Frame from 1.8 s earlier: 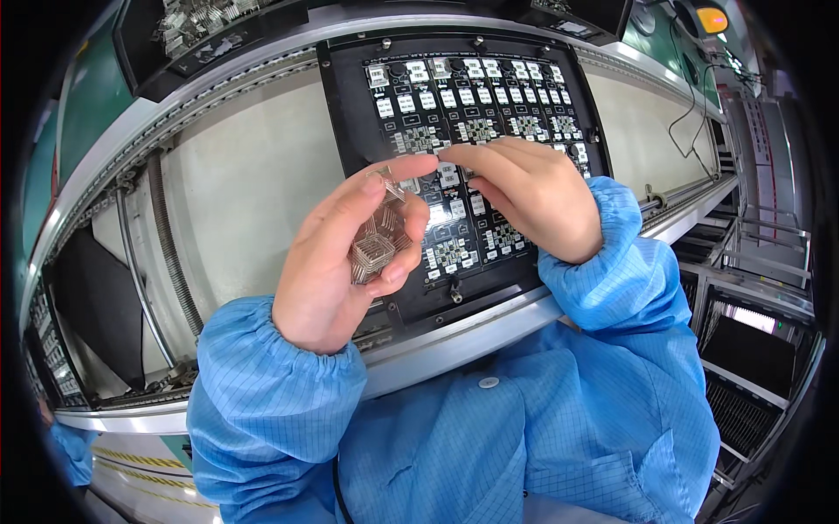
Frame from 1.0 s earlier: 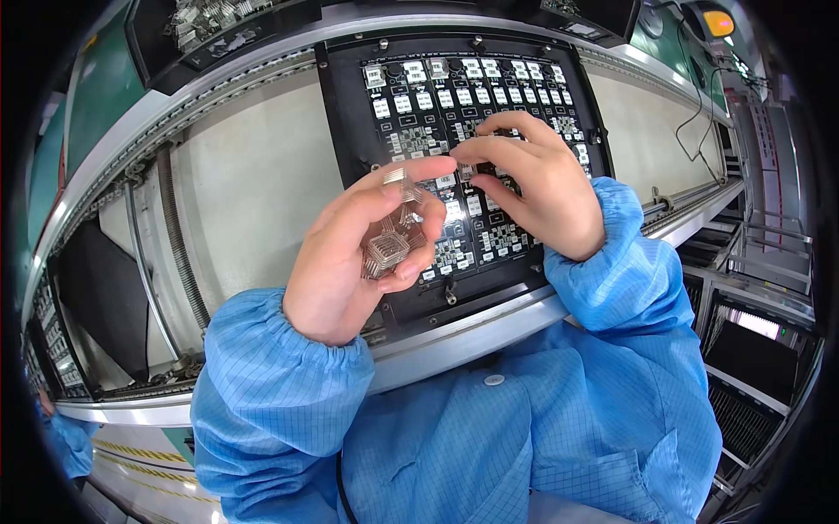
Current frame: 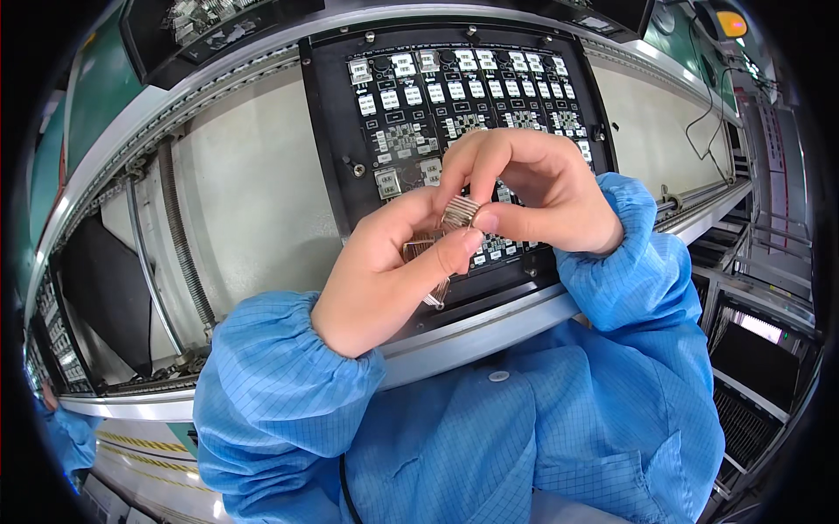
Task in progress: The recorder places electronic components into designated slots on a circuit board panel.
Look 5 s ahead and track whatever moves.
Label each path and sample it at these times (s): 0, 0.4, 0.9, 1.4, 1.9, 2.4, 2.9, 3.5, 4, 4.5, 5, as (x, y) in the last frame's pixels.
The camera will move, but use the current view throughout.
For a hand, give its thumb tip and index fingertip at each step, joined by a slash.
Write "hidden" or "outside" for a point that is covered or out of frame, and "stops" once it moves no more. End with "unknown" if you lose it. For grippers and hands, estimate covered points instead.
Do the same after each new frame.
bunch of small metal components: (429, 262) (440, 256) (289, 188) (312, 180) (319, 188) (342, 193) (365, 212) (421, 256) (417, 225) (406, 219) (407, 218)
small metal component: (460, 212) (497, 194) (549, 121) (501, 41) (497, 55) (510, 57) (482, 54) (489, 58) stops
small metal component: hidden hidden hidden hidden hidden hidden hidden (457, 199) (515, 136) (512, 156) hidden
left hand: (476, 238)/(478, 216) (463, 217)/(482, 223) (269, 156)/(294, 145) (300, 150)/(322, 145) (301, 149)/(325, 143) (326, 145)/(353, 142) (346, 159)/(391, 158) (444, 199)/(469, 193) (400, 160)/(459, 167) (396, 166)/(438, 161) (398, 160)/(445, 164)
right hand: (480, 225)/(484, 208) (506, 203)/(512, 183) (558, 139)/(542, 109) (508, 44)/(495, 29) (508, 62)/(485, 30) (520, 65)/(500, 35) (499, 57)/(477, 34) (467, 203)/(441, 184) (527, 157)/(531, 148) (529, 166)/(512, 150) unknown

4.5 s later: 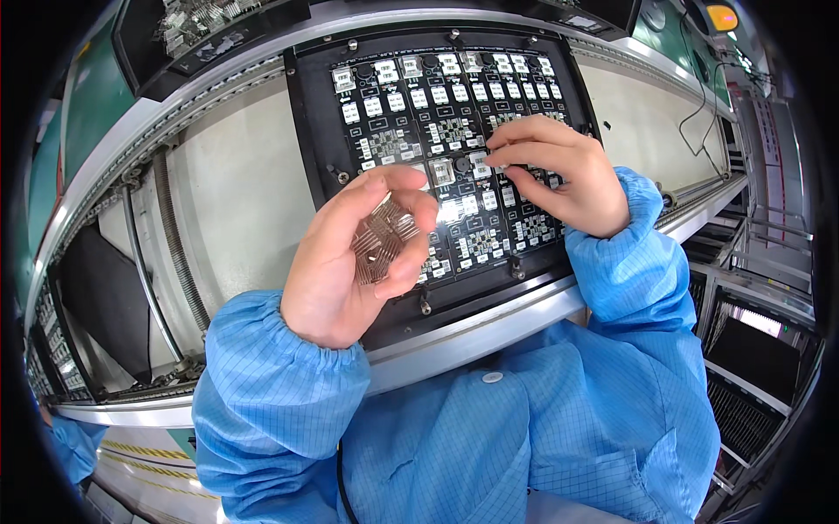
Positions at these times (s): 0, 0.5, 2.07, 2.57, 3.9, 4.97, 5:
bunch of small metal components: (381, 241) (383, 240) hidden (432, 231) (332, 174) (434, 195) (436, 194)
small metal component: (498, 165) hidden (487, 162) (483, 160) (596, 160) stops

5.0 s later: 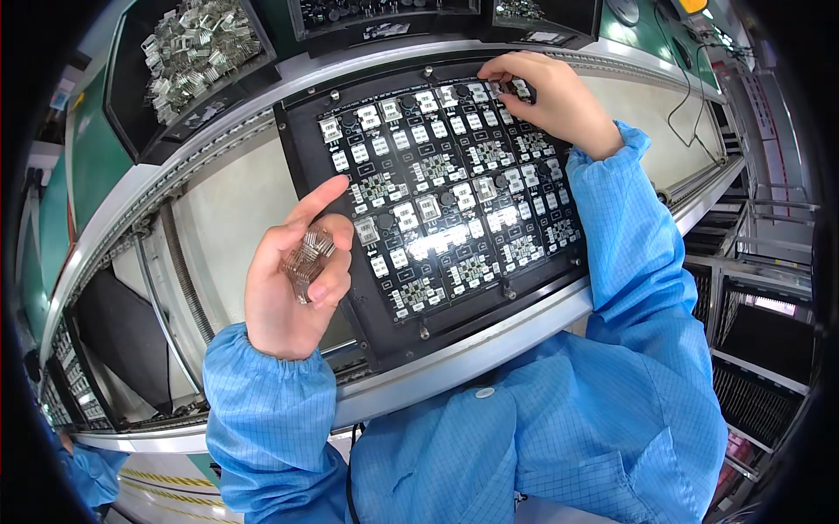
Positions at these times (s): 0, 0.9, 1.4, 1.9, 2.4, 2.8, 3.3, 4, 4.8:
bunch of small metal components: (307, 261) (339, 256) (357, 251) (420, 272) (424, 284) (452, 247) (274, 212) (247, 226) (291, 217)
small metal component: hidden hidden hidden hidden (455, 226) (469, 204) (530, 141) (558, 144) (541, 161)
left hand: (292, 221)/(338, 183) (307, 219)/(351, 187) (330, 212)/(375, 182) (404, 238)/(429, 187) (413, 206)/(447, 189) (442, 221)/(461, 211) (243, 190)/(260, 172) (225, 200)/(237, 187) (266, 183)/(274, 171)
right hand: (506, 93)/(486, 72) (502, 95)/(480, 68) (503, 94)/(484, 68) (454, 256)/(432, 240) (463, 212)/(449, 201) (478, 196)/(467, 192) (540, 138)/(531, 130) (566, 151)/(555, 134) (553, 170)/(529, 132)

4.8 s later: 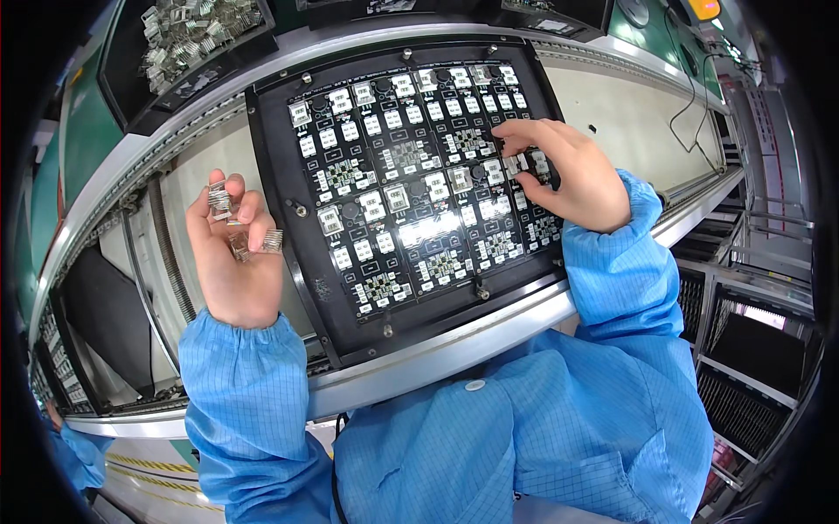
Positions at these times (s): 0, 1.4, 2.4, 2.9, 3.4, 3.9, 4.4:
bunch of small metal components: (235, 223) (229, 225) (226, 219) (170, 5) hidden hidden hidden
black carrier tray: (426, 185) (426, 185) (426, 185) (433, 177) (425, 171) (403, 166) (403, 166)
circuit board panel: (437, 176) (437, 176) (437, 176) (438, 173) (429, 165) (415, 159) (415, 159)
black carrier tray: hidden hidden hidden hidden hidden (389, 444) (423, 430)
left hand: (208, 189)/(218, 174) (202, 190)/(211, 175) (201, 195)/(210, 180) outside (48, 302)/(45, 256) (331, 486)/(321, 496) (372, 482)/(367, 491)
right hand: (529, 175)/(502, 131) (521, 181)/(497, 149) (515, 183)/(501, 148) (551, 128)/(554, 107) (537, 130)/(530, 111) (606, 180)/(555, 145) (633, 165)/(603, 139)

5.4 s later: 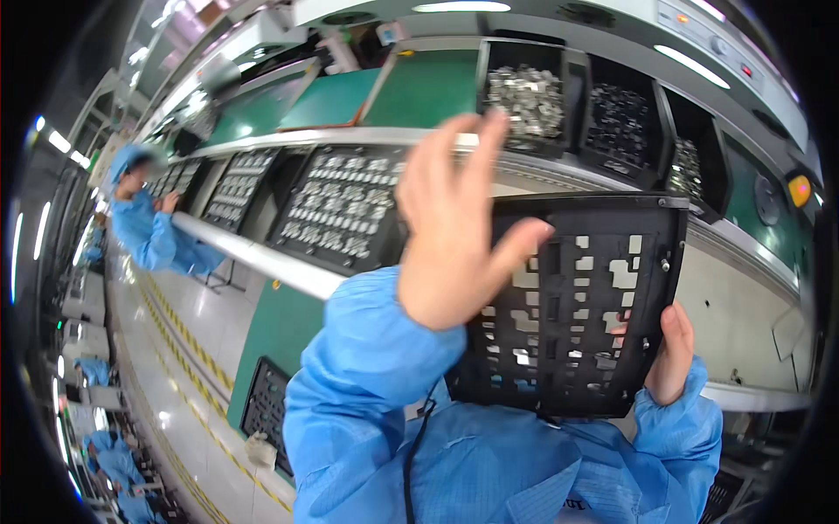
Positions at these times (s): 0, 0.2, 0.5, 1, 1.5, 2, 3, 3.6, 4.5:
black carrier tray: (566, 308) (591, 310) (609, 298) (610, 304) (628, 317) (664, 351) (613, 284) (627, 283) (627, 283)
left hand: (522, 221)/(488, 125) (481, 208)/(472, 184) (538, 228)/(559, 241) (557, 277)/(559, 245) (564, 319)/(578, 286) (545, 227)/(590, 268) (523, 228)/(543, 235) (560, 229)/(570, 239) unknown
right hand: (670, 307)/(639, 300) (688, 304)/(665, 305) (682, 288)/(659, 292) (691, 302)/(676, 297) (651, 418)/(641, 406) (728, 385)/(716, 374) (684, 251)/(667, 251) unknown

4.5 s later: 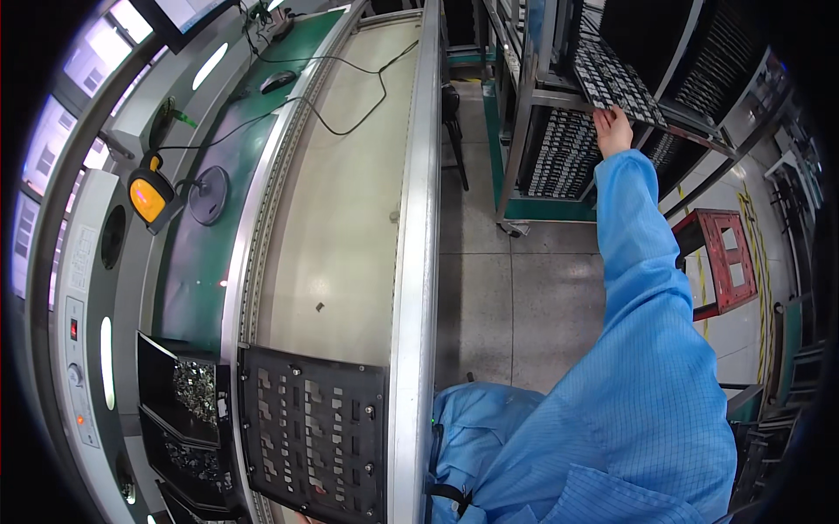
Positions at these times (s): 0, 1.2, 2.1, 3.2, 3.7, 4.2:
circuit board panel: (616, 81) (289, 438) (247, 354) (224, 255) (203, 415) (273, 483)
right hand: (614, 102)/(607, 99) (327, 374)/(307, 391) (331, 358)/(298, 337) (279, 206)/(277, 211) (262, 395)/(248, 357) (297, 314)/(288, 336)

